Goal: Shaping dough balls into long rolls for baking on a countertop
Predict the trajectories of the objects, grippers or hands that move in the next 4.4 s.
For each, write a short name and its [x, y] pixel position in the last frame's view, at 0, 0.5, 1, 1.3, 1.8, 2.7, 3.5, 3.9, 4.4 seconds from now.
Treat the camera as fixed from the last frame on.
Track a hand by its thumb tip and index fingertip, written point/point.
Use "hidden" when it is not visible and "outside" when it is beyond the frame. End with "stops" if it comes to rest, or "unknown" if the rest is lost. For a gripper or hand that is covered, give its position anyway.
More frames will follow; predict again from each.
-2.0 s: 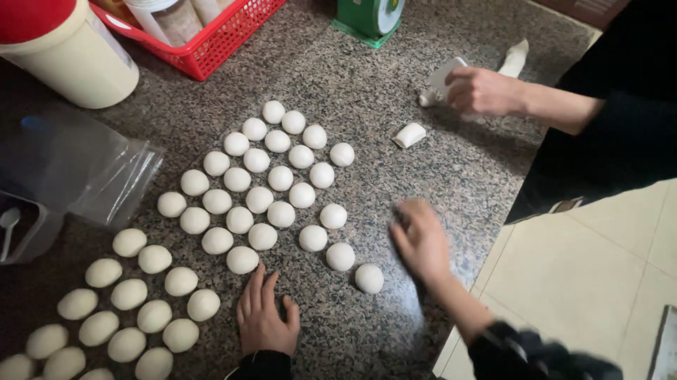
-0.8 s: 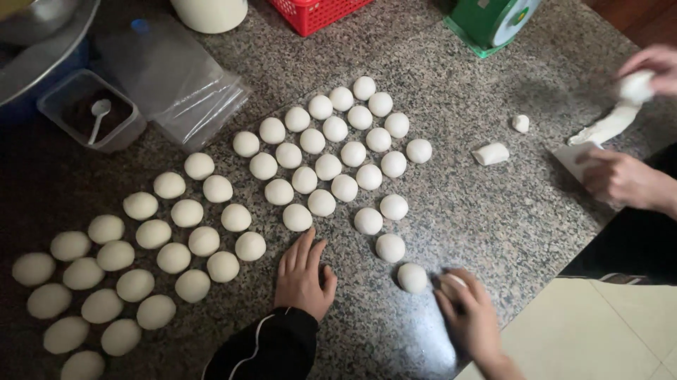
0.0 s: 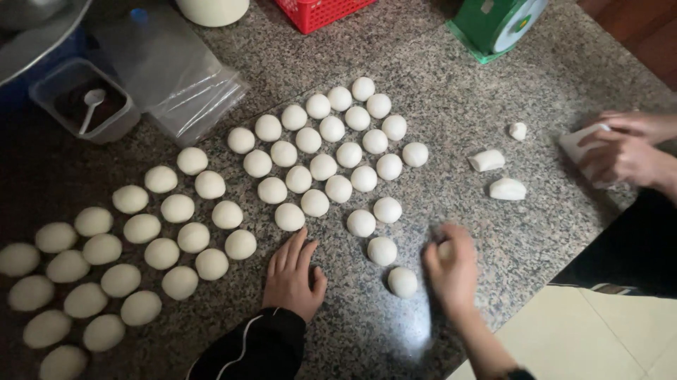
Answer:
white dough ball: [445, 251] [443, 252] [440, 181] [410, 198] stops
white dough ball: [508, 189] [508, 189] [508, 189] [508, 189] [570, 211] hidden [452, 286] hidden hidden
right hand: [432, 247]/[439, 231] [420, 250]/[453, 225] [425, 192]/[453, 171] [455, 211]/[461, 193] [567, 217]/[586, 201] [477, 255]/[492, 234] [441, 290]/[443, 276] [432, 253]/[429, 240] [435, 272]/[430, 255]

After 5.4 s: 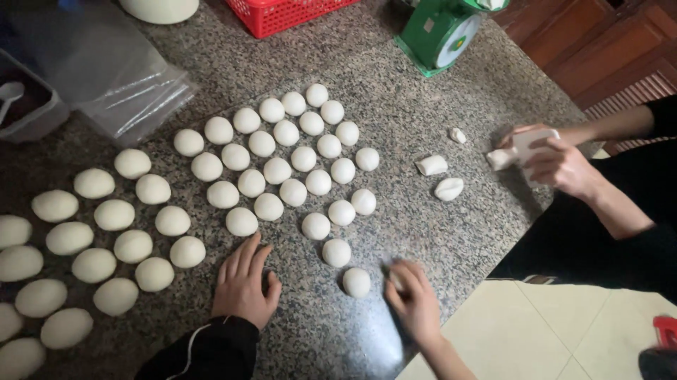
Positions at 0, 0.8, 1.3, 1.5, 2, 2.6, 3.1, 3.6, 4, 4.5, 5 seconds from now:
white dough ball: [396, 279] [387, 239] [360, 240] stops
white dough ball: [449, 189] [449, 189] [449, 189] [445, 185] [427, 260] hidden hidden hidden [421, 257] [411, 256] [400, 256]
right hand: [388, 282]/[390, 269] [378, 256]/[398, 231] [430, 203]/[447, 186] [442, 184]/[449, 173] [432, 252]/[435, 235] [417, 232]/[424, 211] [400, 237]/[416, 222] [397, 243]/[395, 242] [411, 249]/[415, 239] [406, 237]/[415, 226] [397, 240]/[396, 228]

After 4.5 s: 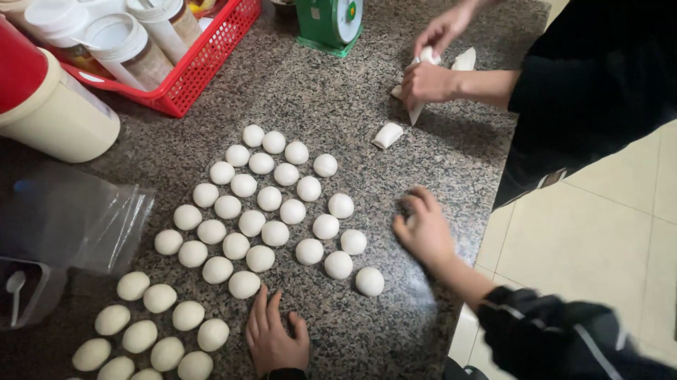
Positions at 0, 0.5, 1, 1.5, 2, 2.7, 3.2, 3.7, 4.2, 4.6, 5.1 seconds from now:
white dough ball: [409, 228] [399, 233] [390, 238] [372, 206] [367, 218] stops
white dough ball: hidden hidden hidden [411, 155] [407, 155] hidden hidden [412, 231] [426, 235] [437, 238] [436, 235]
right hand: [394, 214]/[399, 198] [388, 221]/[383, 210] [372, 241]/[386, 207] [366, 223]/[374, 193] [405, 166]/[404, 143] [412, 215]/[412, 193] [400, 219]/[402, 192] [396, 234]/[395, 213] [400, 222]/[400, 205] [424, 238]/[428, 222] [423, 229]/[431, 205]

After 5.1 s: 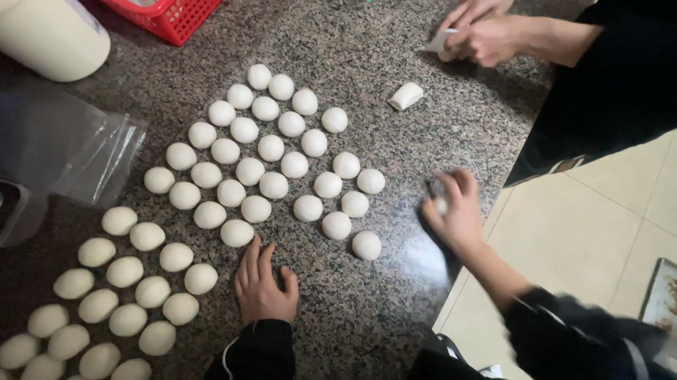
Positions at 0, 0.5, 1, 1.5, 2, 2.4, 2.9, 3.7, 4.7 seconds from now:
white dough ball: [439, 206] [417, 202] [407, 208] [401, 225] [381, 218] stops
white dough ball: hidden hidden hidden [438, 109] [438, 109] [438, 109] [477, 189] hidden hidden
right hand: [426, 199]/[439, 175] [407, 196]/[408, 173] [387, 208]/[410, 177] [380, 239]/[411, 197] [380, 236]/[390, 216] [427, 146]/[441, 123] [469, 199]/[470, 177] [422, 186]/[437, 164] [420, 174]/[426, 154]

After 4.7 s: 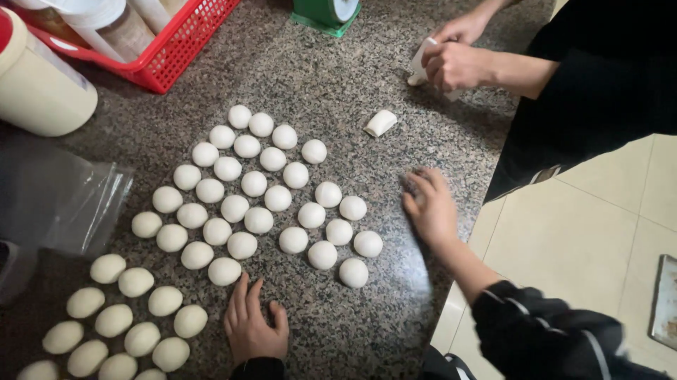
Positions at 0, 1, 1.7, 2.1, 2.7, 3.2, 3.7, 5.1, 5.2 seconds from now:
white dough ball: hidden [413, 206] [411, 246] [384, 209] [382, 219] stops
white dough ball: hidden hidden [420, 135] [420, 135] [420, 135] [418, 131] [430, 222] [453, 262] [450, 235]
right hand: [404, 196]/[408, 176] [401, 200]/[412, 172] [407, 264]/[414, 229] [379, 227]/[390, 200] [381, 235]/[387, 209] [417, 139]/[419, 120] [425, 234]/[429, 201] [437, 271]/[428, 254] [437, 234]/[437, 218]

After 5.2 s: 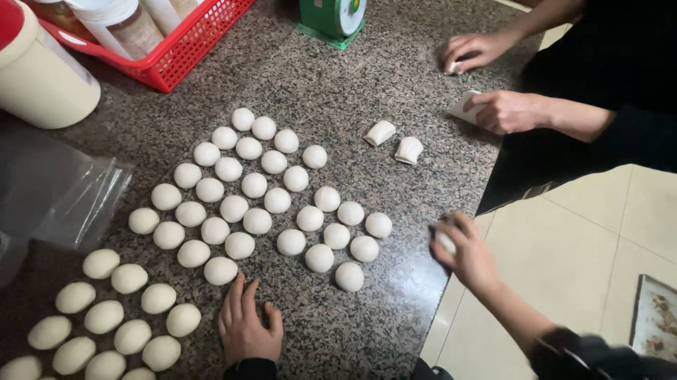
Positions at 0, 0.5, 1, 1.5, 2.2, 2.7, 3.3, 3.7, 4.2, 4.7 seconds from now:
white dough ball: [445, 243] [440, 234] [437, 230] [429, 229] [412, 263] [377, 295] stops
white dough piece: [409, 150] [409, 150] [409, 150] [409, 150] [409, 150] [409, 150] [406, 147] [418, 222] hidden hidden
right hand: [432, 242]/[433, 226] [428, 232]/[426, 220] [425, 226]/[431, 209] [413, 222]/[434, 200] [403, 281]/[420, 245] [377, 312]/[379, 284] [390, 143]/[421, 123] [418, 228]/[415, 209] [412, 250]/[408, 237] [407, 249]/[404, 237]

